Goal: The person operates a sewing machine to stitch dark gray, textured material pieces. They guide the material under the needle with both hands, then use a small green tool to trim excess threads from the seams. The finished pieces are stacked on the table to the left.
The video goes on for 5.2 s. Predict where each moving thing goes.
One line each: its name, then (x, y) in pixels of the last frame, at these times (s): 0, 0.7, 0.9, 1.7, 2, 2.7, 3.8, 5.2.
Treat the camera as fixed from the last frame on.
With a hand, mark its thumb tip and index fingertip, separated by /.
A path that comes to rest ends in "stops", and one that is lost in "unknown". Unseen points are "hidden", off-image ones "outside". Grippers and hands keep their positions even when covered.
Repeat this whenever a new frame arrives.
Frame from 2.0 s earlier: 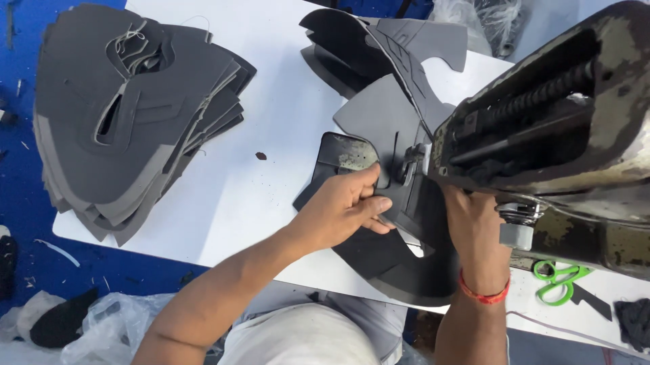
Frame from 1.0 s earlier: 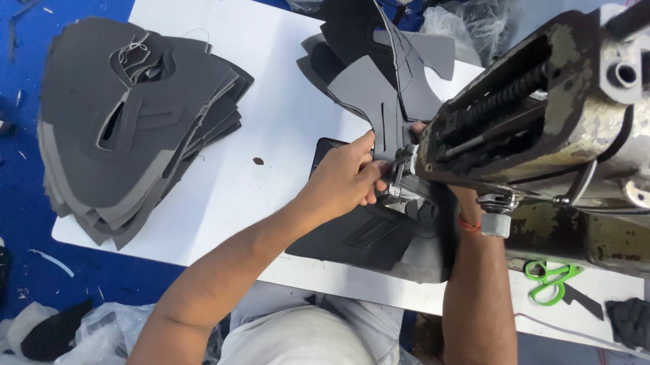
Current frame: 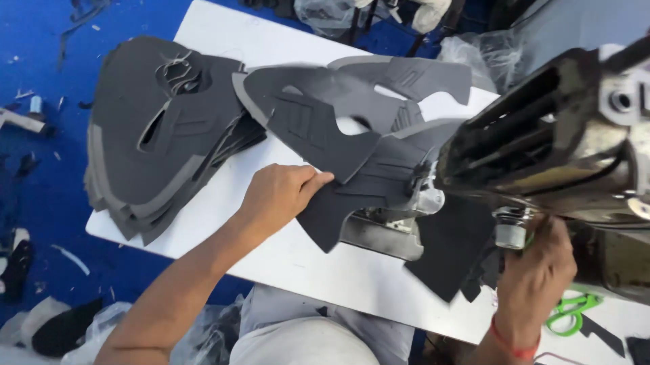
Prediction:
dark gray shoe upper: (391, 177) (395, 177) (395, 177) (395, 177) (392, 181) (379, 184) (378, 202) (395, 163)
dark gray shoe upper: (310, 112) (257, 101) (247, 76) (292, 31) hidden hidden hidden hidden
small green thread snips: hidden (434, 274) (398, 234) (423, 260) (433, 237) (476, 297) (438, 249) (447, 246)
left hand: (329, 172)/(307, 180) (362, 115)/(314, 108) (381, 132)/(334, 130) (384, 160)/(359, 121) (377, 195)/(378, 183) (373, 220)/(375, 204) (398, 199)/(401, 173) (372, 204)/(369, 145)
right hand: (552, 219)/(524, 233) (416, 263)/(434, 259) (379, 226)/(406, 218) (396, 248)/(394, 247) (411, 227)/(402, 229) (456, 261)/(463, 260) (418, 236)/(436, 226) (416, 235)/(440, 247)

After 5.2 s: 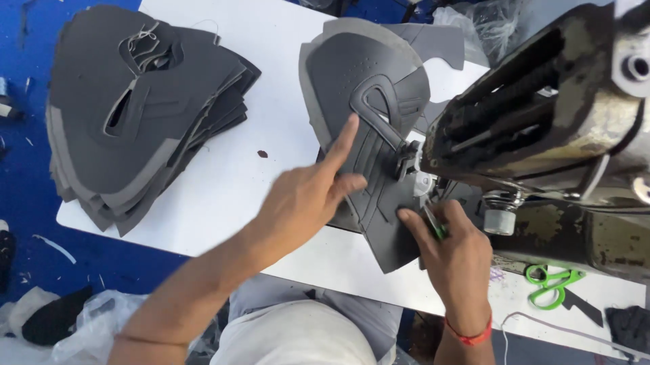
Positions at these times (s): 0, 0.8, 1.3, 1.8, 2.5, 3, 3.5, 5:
dark gray shoe upper: (374, 137) (383, 112) (388, 87) (368, 113) stops
dark gray shoe upper: (130, 101) (130, 101) (130, 101) (130, 101) (130, 101) (130, 101) (140, 113) (360, 260)
small green thread snips: (435, 223) (458, 210) (427, 241) (407, 262) (429, 265) (473, 206) (467, 190) (421, 302)
small dark gray patch: hidden hidden hidden hidden hidden hidden (464, 185) (396, 265)
left hand: (355, 183)/(349, 119) (382, 169)/(395, 130) (395, 142)/(406, 105) (353, 173)/(328, 124) outside outside (165, 95)/(156, 62) (358, 263)/(350, 276)
right hand: (403, 213)/(428, 224) (427, 191)/(439, 185) (455, 183)/(451, 174) (393, 250)/(394, 253) (419, 253)/(413, 249) (463, 197)/(475, 194) (457, 194)/(475, 193) (389, 288)/(405, 275)

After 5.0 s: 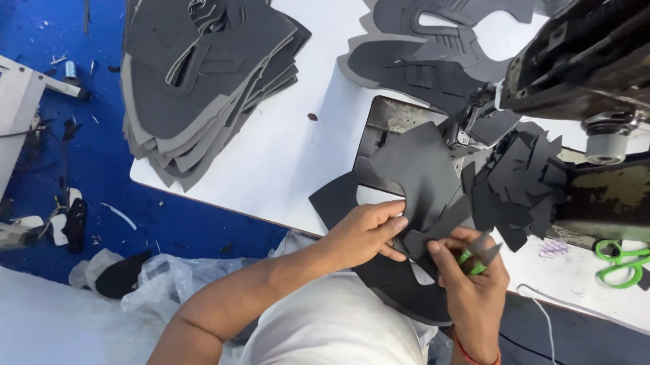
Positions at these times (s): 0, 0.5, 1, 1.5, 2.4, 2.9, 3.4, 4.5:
dark gray shoe upper: (406, 218) (405, 213) (415, 223) (414, 219) (422, 192) (430, 173) (437, 156) (441, 140)
small green thread snips: (471, 260) (462, 253) (491, 246) (488, 237) (488, 184) (496, 161) (511, 163) hidden
small dark gray patch: (445, 223) (433, 211) hidden hidden hidden hidden hidden hidden
left hand: (405, 219)/(396, 232) (410, 224)/(392, 234) (406, 234)/(387, 231) (408, 230)/(399, 223) (427, 204)/(408, 200) (430, 179)/(416, 177) (436, 157)/(427, 154) (445, 115)/(426, 108)
right hand: (437, 245)/(454, 233) (425, 239)/(442, 225) (469, 228)/(480, 218) (455, 226)/(469, 211) (445, 179)/(489, 184) (452, 154)/(502, 156) (465, 153)/(515, 137) (505, 122)/(509, 106)

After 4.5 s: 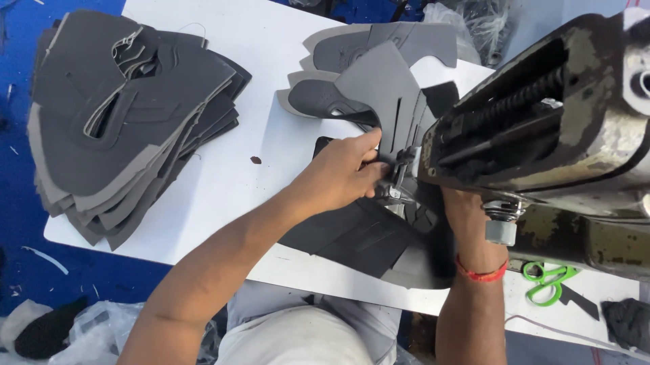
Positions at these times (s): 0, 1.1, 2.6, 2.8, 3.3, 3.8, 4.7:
dark gray shoe upper: (320, 96) (320, 96) (251, 86) (259, 90) stops
dark gray shoe upper: (386, 182) (367, 167) (378, 168) (378, 168) (374, 164) (363, 171) (355, 194)
small green thread snips: hidden (480, 260) (335, 248) (413, 257) (429, 220) (480, 272) (453, 218)
left hand: (383, 169)/(364, 163) (317, 206)/(325, 144) (311, 93)/(255, 40) (356, 161)/(317, 99) (368, 192)/(358, 169) (361, 205)/(362, 181) (385, 192)/(375, 168)
right hand: (444, 165)/(446, 150) (462, 236)/(454, 244) (307, 249)/(336, 239) (392, 236)/(390, 239) (402, 210)/(396, 213) (457, 237)/(456, 247) (430, 211)/(450, 203)

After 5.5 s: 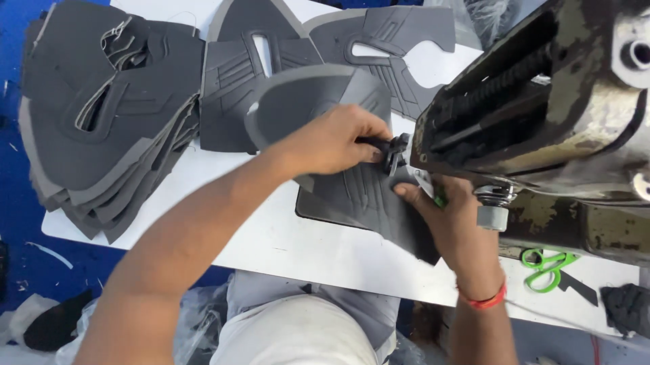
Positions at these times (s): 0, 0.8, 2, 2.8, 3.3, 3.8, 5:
dark gray shoe upper: (350, 167) (363, 128) (350, 67) (335, 92) stops
dark gray shoe upper: (107, 99) (107, 99) (107, 99) (106, 96) (123, 78) (160, 151) (353, 260)
small green thread snips: (435, 192) (436, 213) (472, 218) (415, 261) (455, 253) (468, 286) (405, 294)
small dark gray patch: hidden hidden hidden hidden (463, 245) (461, 269) (378, 259)
left hand: (378, 159)/(391, 144) (377, 201)/(377, 153) (382, 144)/(376, 90) (137, 89)/(121, 57) (121, 85)/(88, 38) (183, 212)/(130, 209) (351, 260)/(349, 272)
right hand: (398, 191)/(429, 177) (409, 204)/(437, 216) (460, 206)/(456, 206) (414, 261)/(421, 244) (449, 262)/(458, 253) (440, 268)/(445, 266) (376, 278)/(389, 276)

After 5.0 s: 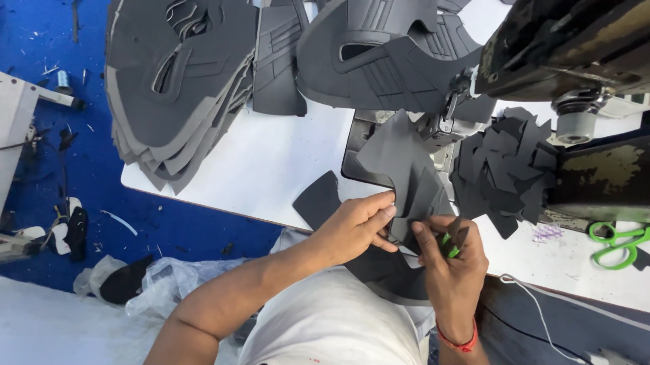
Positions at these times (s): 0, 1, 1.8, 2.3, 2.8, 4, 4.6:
dark gray shoe upper: (396, 208) (405, 208) (418, 166) (422, 143) (432, 126) (438, 116) (437, 122)
small green thread snips: (449, 241) (472, 224) (482, 167) (488, 146) (506, 150) hidden hidden
left hand: (393, 209)/(391, 222) (394, 223)/(382, 218) (415, 194)/(393, 192) (416, 168)/(392, 169) (424, 148)/(421, 136) (434, 98)/(418, 94) (438, 92)/(423, 86)
right hand: (419, 227)/(433, 225) (440, 210)/(457, 199) (436, 167)/(481, 171) (440, 142)/(493, 140) (462, 141)/(506, 135) (498, 101)/(508, 74) (503, 105)/(499, 87)

